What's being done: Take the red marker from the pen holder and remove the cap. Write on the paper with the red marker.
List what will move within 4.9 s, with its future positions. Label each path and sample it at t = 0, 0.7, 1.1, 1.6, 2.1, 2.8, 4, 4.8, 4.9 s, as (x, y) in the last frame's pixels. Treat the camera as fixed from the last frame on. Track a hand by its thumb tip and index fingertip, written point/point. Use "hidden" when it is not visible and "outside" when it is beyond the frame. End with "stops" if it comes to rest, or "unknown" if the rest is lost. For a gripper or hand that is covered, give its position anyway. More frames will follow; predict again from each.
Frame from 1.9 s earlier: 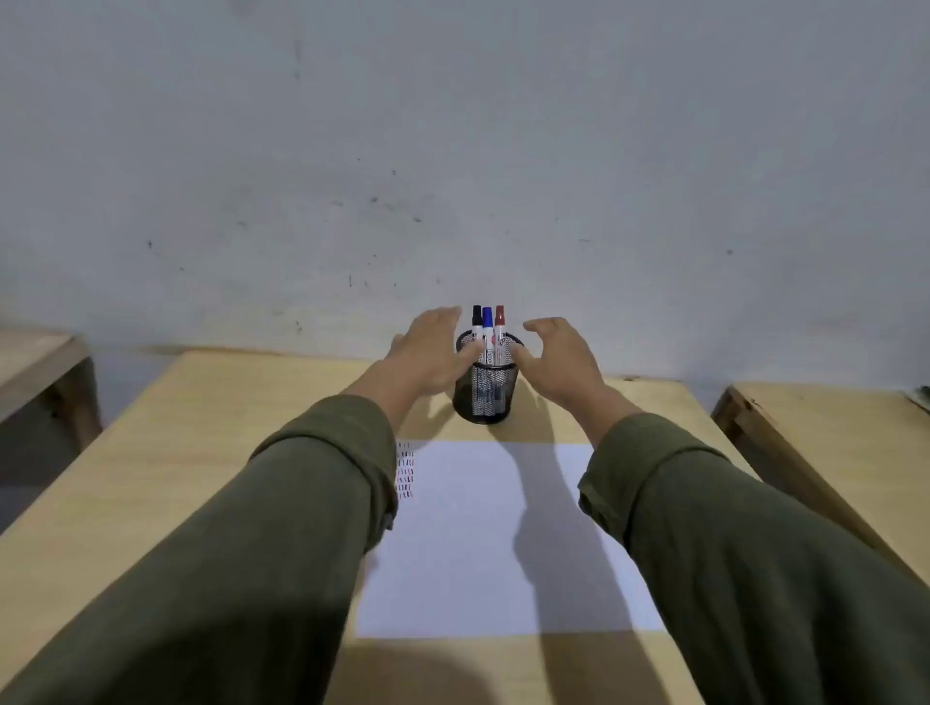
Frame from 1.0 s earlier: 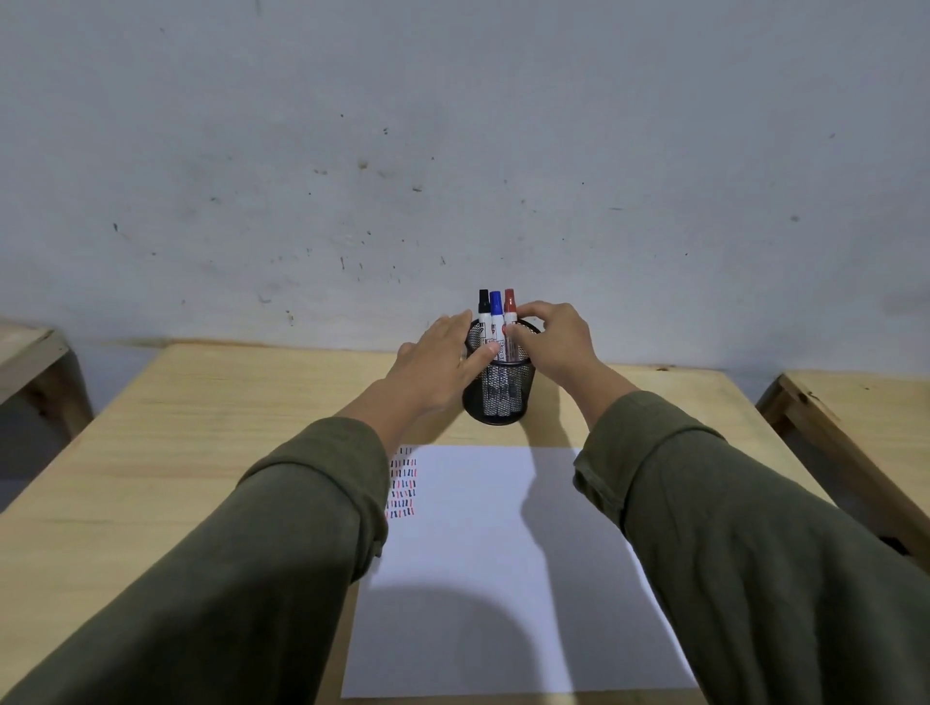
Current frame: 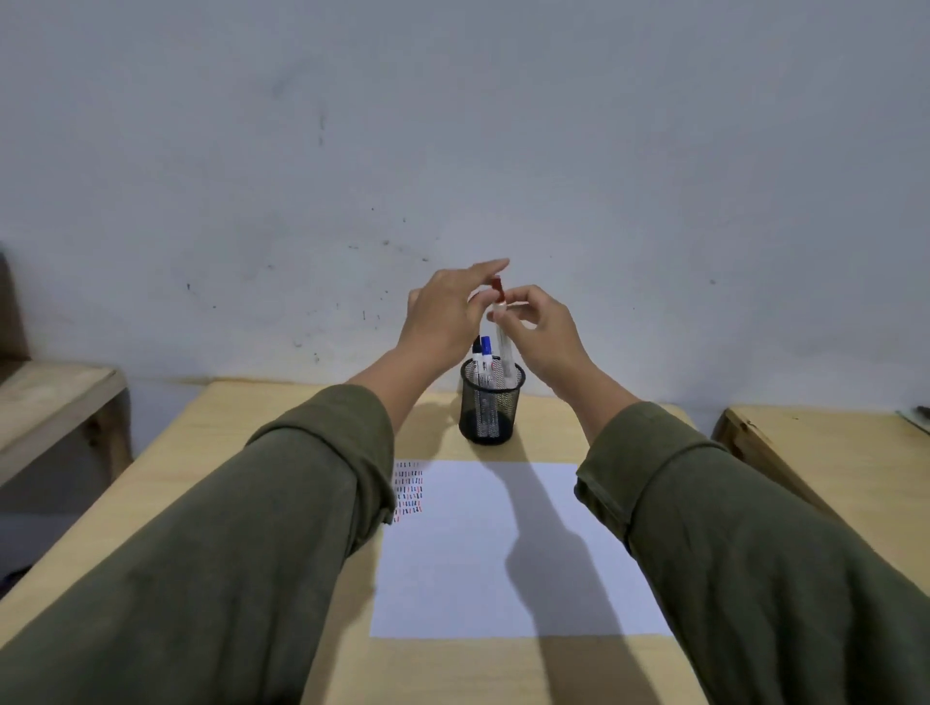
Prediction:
red marker: (503, 331) (482, 342) (507, 353) (512, 360) (511, 394) (473, 479) (459, 504) (466, 499) (468, 499)
red marker cap: (497, 285) (419, 348) (437, 359) (440, 370) (384, 405) (358, 502) stops
left hand: (489, 285)/(503, 257) (410, 334)/(421, 342) (439, 351)/(442, 350) (436, 362)/(450, 365) (395, 397)/(394, 400) (370, 510)/(361, 507) (391, 537)/(351, 491) (390, 537)/(362, 499) (387, 530)/(363, 477)
right hand: (493, 311)/(496, 306) (493, 341)/(517, 300) (493, 343)/(487, 337) (493, 358)/(494, 354) (477, 391)/(488, 387) (435, 481)/(431, 473) (414, 516)/(418, 517) (421, 509)/(421, 508) (423, 505)/(421, 500)

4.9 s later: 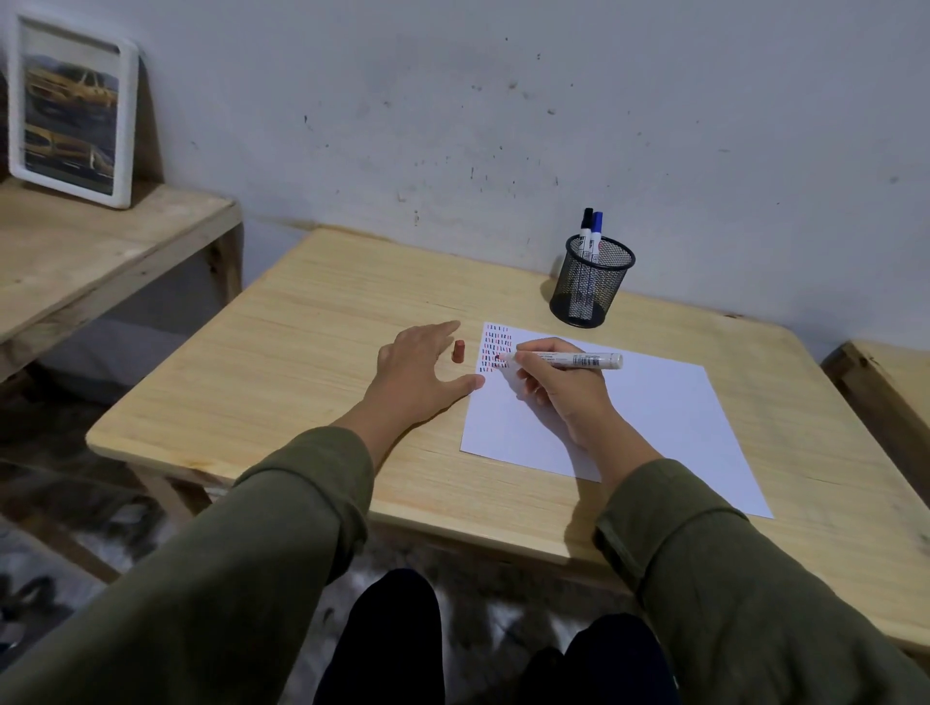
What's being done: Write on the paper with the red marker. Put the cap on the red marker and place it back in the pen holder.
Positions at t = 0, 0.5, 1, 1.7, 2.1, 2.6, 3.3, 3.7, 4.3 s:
red marker: (562, 359) (594, 334) (649, 275) (663, 255) (660, 255) (609, 248) (640, 222) (636, 210) (606, 251)
red marker cap: (458, 350) (483, 333) (550, 253) (577, 246) (583, 242) (564, 195) (664, 153) (659, 156) (616, 208)
left hand: (479, 373)/(460, 325) (476, 324)/(488, 319) (538, 246)/(553, 237) (562, 235)/(581, 243) (569, 235)/(586, 242) (552, 195)/(576, 184) (587, 215)/(573, 191) (599, 248)/(568, 217) (598, 252)/(575, 229)
right hand: (518, 355)/(515, 353) (551, 317)/(546, 319) (605, 253)/(602, 258) (618, 237)/(624, 246) (614, 234)/(624, 249) (657, 216)/(621, 234) (638, 217)/(673, 128) (636, 207)/(659, 133) (603, 254)/(605, 202)

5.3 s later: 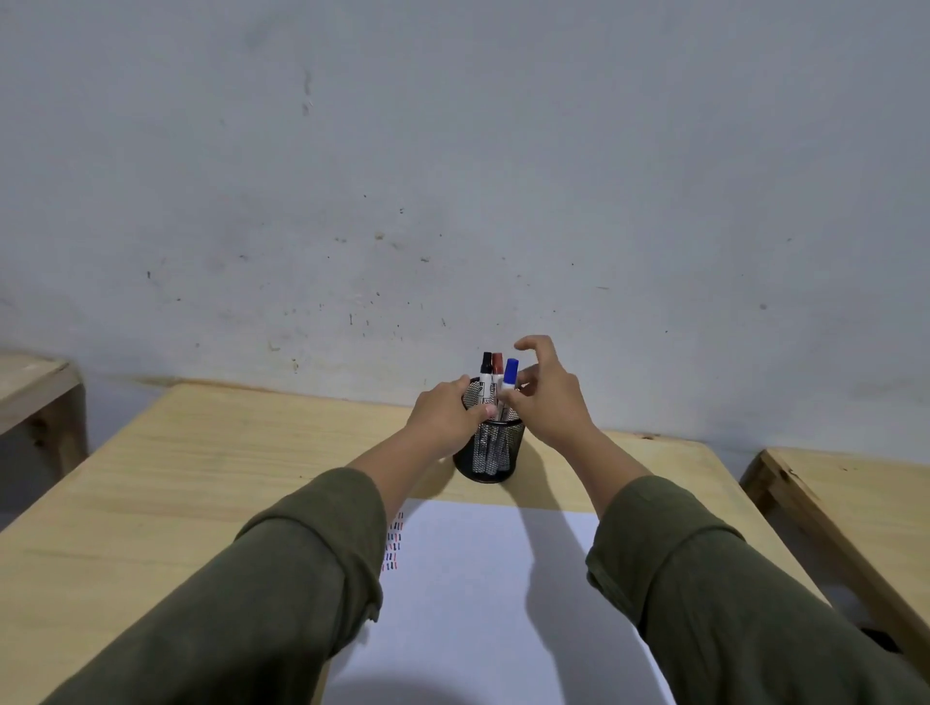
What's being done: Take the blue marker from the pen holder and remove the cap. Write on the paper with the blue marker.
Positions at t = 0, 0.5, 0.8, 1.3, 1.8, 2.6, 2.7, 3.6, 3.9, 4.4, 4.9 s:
blue marker: (504, 408) (532, 339) (536, 384) (450, 384) (475, 391) (577, 423) (573, 427) (533, 507) (505, 555) (467, 571) (446, 568)
blue marker cap: (511, 371) (539, 284) (513, 313) (391, 347) (404, 369) (478, 402) (475, 409) (361, 483) (318, 550) (319, 557) (319, 561)
left hand: (492, 402)/(476, 385) (521, 280)/(519, 264) (510, 301)/(524, 292) (373, 339)/(397, 325) (388, 363)/(404, 349) (461, 379)/(480, 391) (456, 387)/(479, 399) (354, 467)/(355, 476) (320, 524)/(312, 544) (342, 564)/(325, 553) (360, 596)/(319, 548)
right hand: (500, 387)/(513, 349) (530, 308)/(572, 257) (515, 341)/(553, 283) (508, 414)/(522, 379) (526, 393)/(541, 382) (525, 393)/(506, 395) (521, 399)/(502, 402) (482, 475)/(469, 464) (457, 529)/(447, 515) (421, 546)/(419, 541) (406, 562)/(396, 561)

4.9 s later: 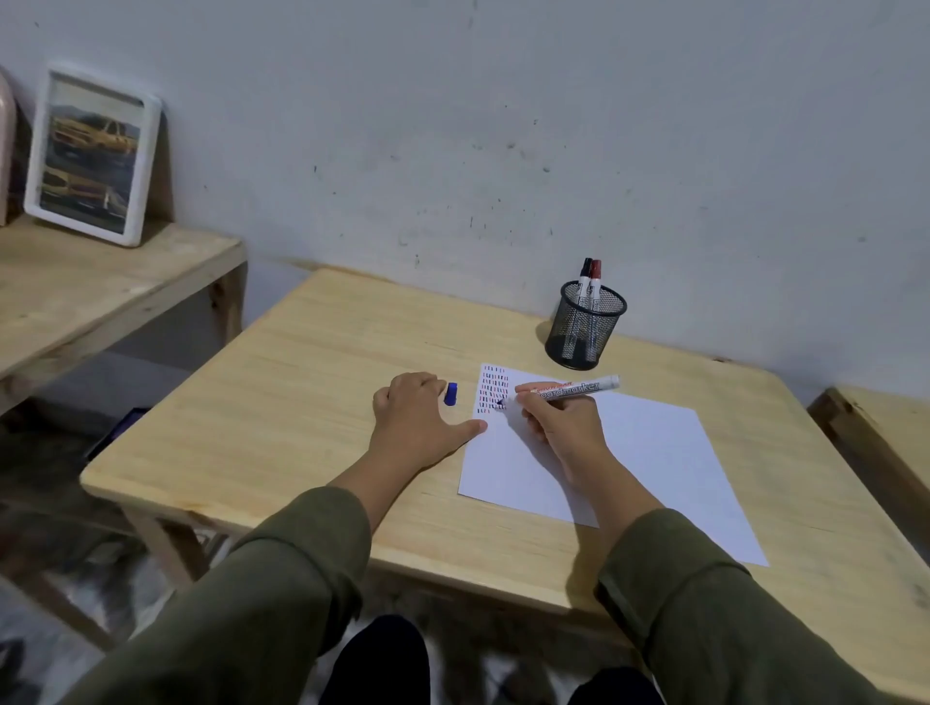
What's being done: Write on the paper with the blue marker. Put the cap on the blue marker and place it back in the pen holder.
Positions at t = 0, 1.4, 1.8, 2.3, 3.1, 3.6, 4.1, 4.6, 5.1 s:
blue marker: (561, 392) (557, 398) (574, 396) (633, 310) (646, 292) (648, 295) (583, 281) (595, 302) (640, 246)
blue marker cap: (450, 392) (450, 392) (448, 385) (527, 285) (573, 278) (584, 281) (534, 248) (609, 232) (667, 191)
left hand: (482, 419)/(445, 390) (480, 412)/(453, 376) (454, 385)/(457, 379) (516, 282)/(525, 271) (564, 257)/(586, 270) (576, 269)/(579, 272) (523, 245)/(534, 231) (593, 225)/(595, 215) (581, 272)/(563, 251)
right hand: (521, 397)/(515, 394) (516, 402)/(511, 396) (539, 383)/(528, 379) (588, 295)/(593, 293) (610, 278)/(620, 282) (613, 278)/(628, 290) (599, 292)/(586, 255) (600, 295)/(612, 251) (644, 238)/(673, 166)

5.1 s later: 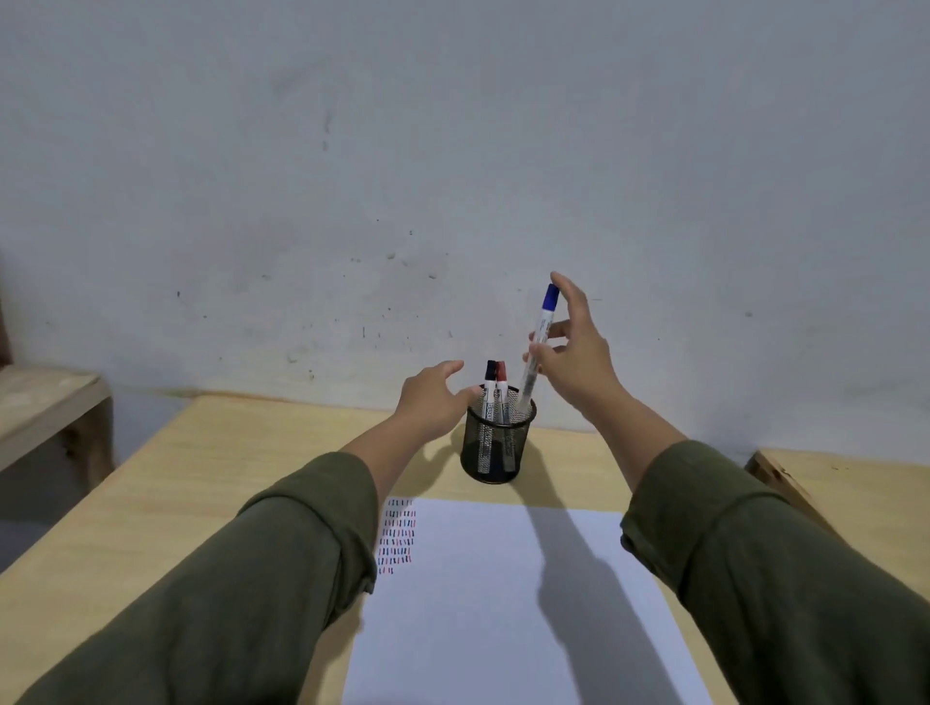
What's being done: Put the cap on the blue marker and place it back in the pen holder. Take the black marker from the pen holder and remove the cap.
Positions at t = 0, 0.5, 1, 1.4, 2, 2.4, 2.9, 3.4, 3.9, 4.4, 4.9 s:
blue marker: (538, 347) (515, 389) (510, 407) (503, 427) stops
blue marker cap: (551, 297) (516, 347) (510, 371) (501, 372) stops
black marker: (488, 414) (488, 414) (488, 414) (484, 410) (506, 371) (508, 389) (480, 375) (536, 378) (520, 406) (504, 436) (508, 470)
black marker cap: (491, 371) (491, 371) (491, 371) (483, 371) (524, 336) (494, 326) (403, 368) (446, 384) (440, 422) (428, 448) (351, 480)
left hand: (479, 385)/(461, 359) (482, 402)/(466, 380) (479, 403)/(471, 385) (479, 404)/(471, 384) (483, 352)/(475, 344) (499, 311)/(505, 304) (393, 347)/(401, 353) (439, 377)/(456, 373) (425, 404)/(447, 414) (415, 418)/(434, 459) (356, 476)/(353, 475)
right hand: (537, 345)/(551, 272) (514, 383)/(510, 332) (511, 389)/(505, 348) (488, 382)/(485, 357) (508, 359)/(537, 314) (489, 352)/(517, 296) (492, 377)/(516, 344) (491, 366)/(484, 373) (479, 403)/(473, 413) (465, 433)/(460, 440) (469, 464)/(462, 467)

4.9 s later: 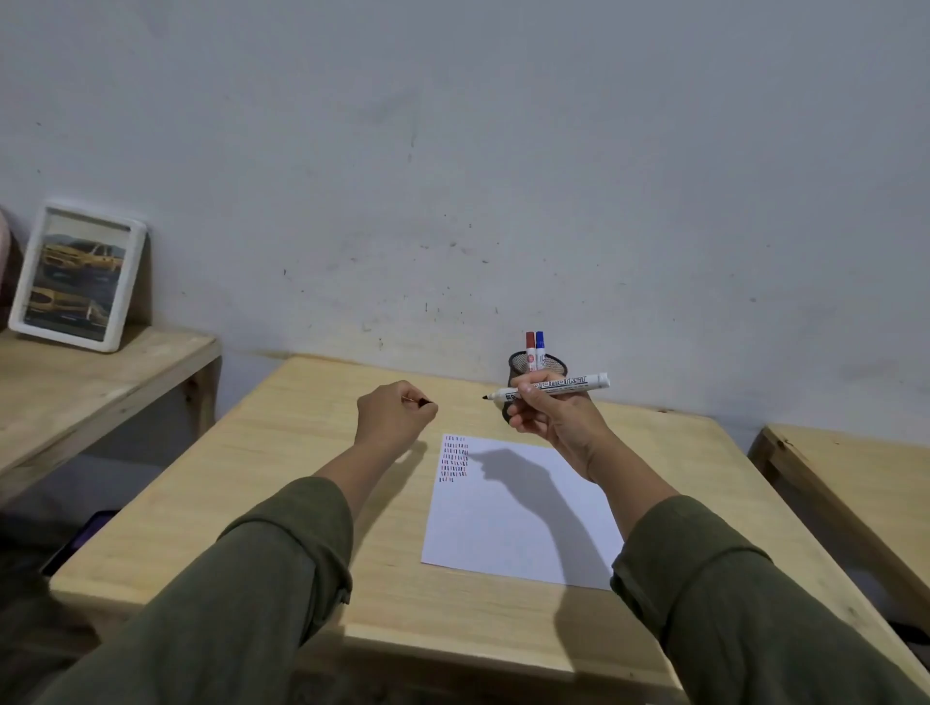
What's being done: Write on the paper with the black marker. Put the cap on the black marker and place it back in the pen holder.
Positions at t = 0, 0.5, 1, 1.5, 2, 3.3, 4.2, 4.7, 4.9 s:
black marker: (548, 388) (533, 415) (527, 439) (508, 458) (505, 460) (558, 372) (561, 357) (526, 368) (522, 372)
black marker cap: (426, 404) (414, 447) (418, 464) (417, 464) (417, 464) (477, 375) (503, 368) (475, 363) (479, 341)
left hand: (431, 400)/(426, 402) (411, 452)/(416, 454) (443, 477)/(421, 465) (445, 486)/(420, 472) (445, 487)/(420, 472) (466, 380)/(479, 369) (495, 363)/(507, 366) (474, 365)/(484, 357) (480, 340)/(492, 325)
right hand: (517, 388)/(513, 388) (504, 415)/(502, 417) (494, 437)/(496, 443) (482, 464)/(478, 468) (479, 465)/(477, 470) (526, 368)/(526, 373) (529, 357)/(530, 363) (546, 361)/(539, 363) (540, 384)/(535, 377)

